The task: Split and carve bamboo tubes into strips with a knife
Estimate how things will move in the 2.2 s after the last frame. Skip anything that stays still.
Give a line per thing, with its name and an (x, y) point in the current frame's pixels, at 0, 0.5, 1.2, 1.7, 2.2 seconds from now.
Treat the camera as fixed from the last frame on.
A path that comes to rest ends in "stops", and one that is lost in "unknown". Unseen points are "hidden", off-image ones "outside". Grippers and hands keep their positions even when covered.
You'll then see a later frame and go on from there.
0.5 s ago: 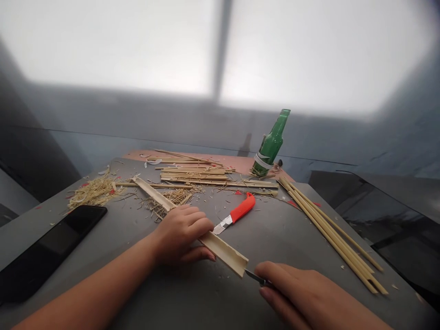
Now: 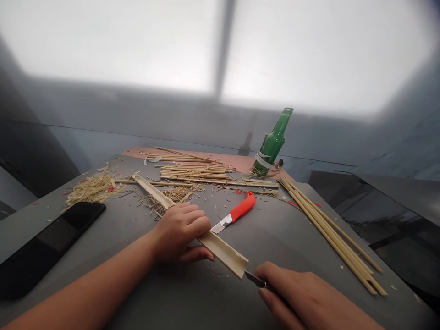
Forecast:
split bamboo half-tube: (194, 228) (187, 222) (183, 224) stops

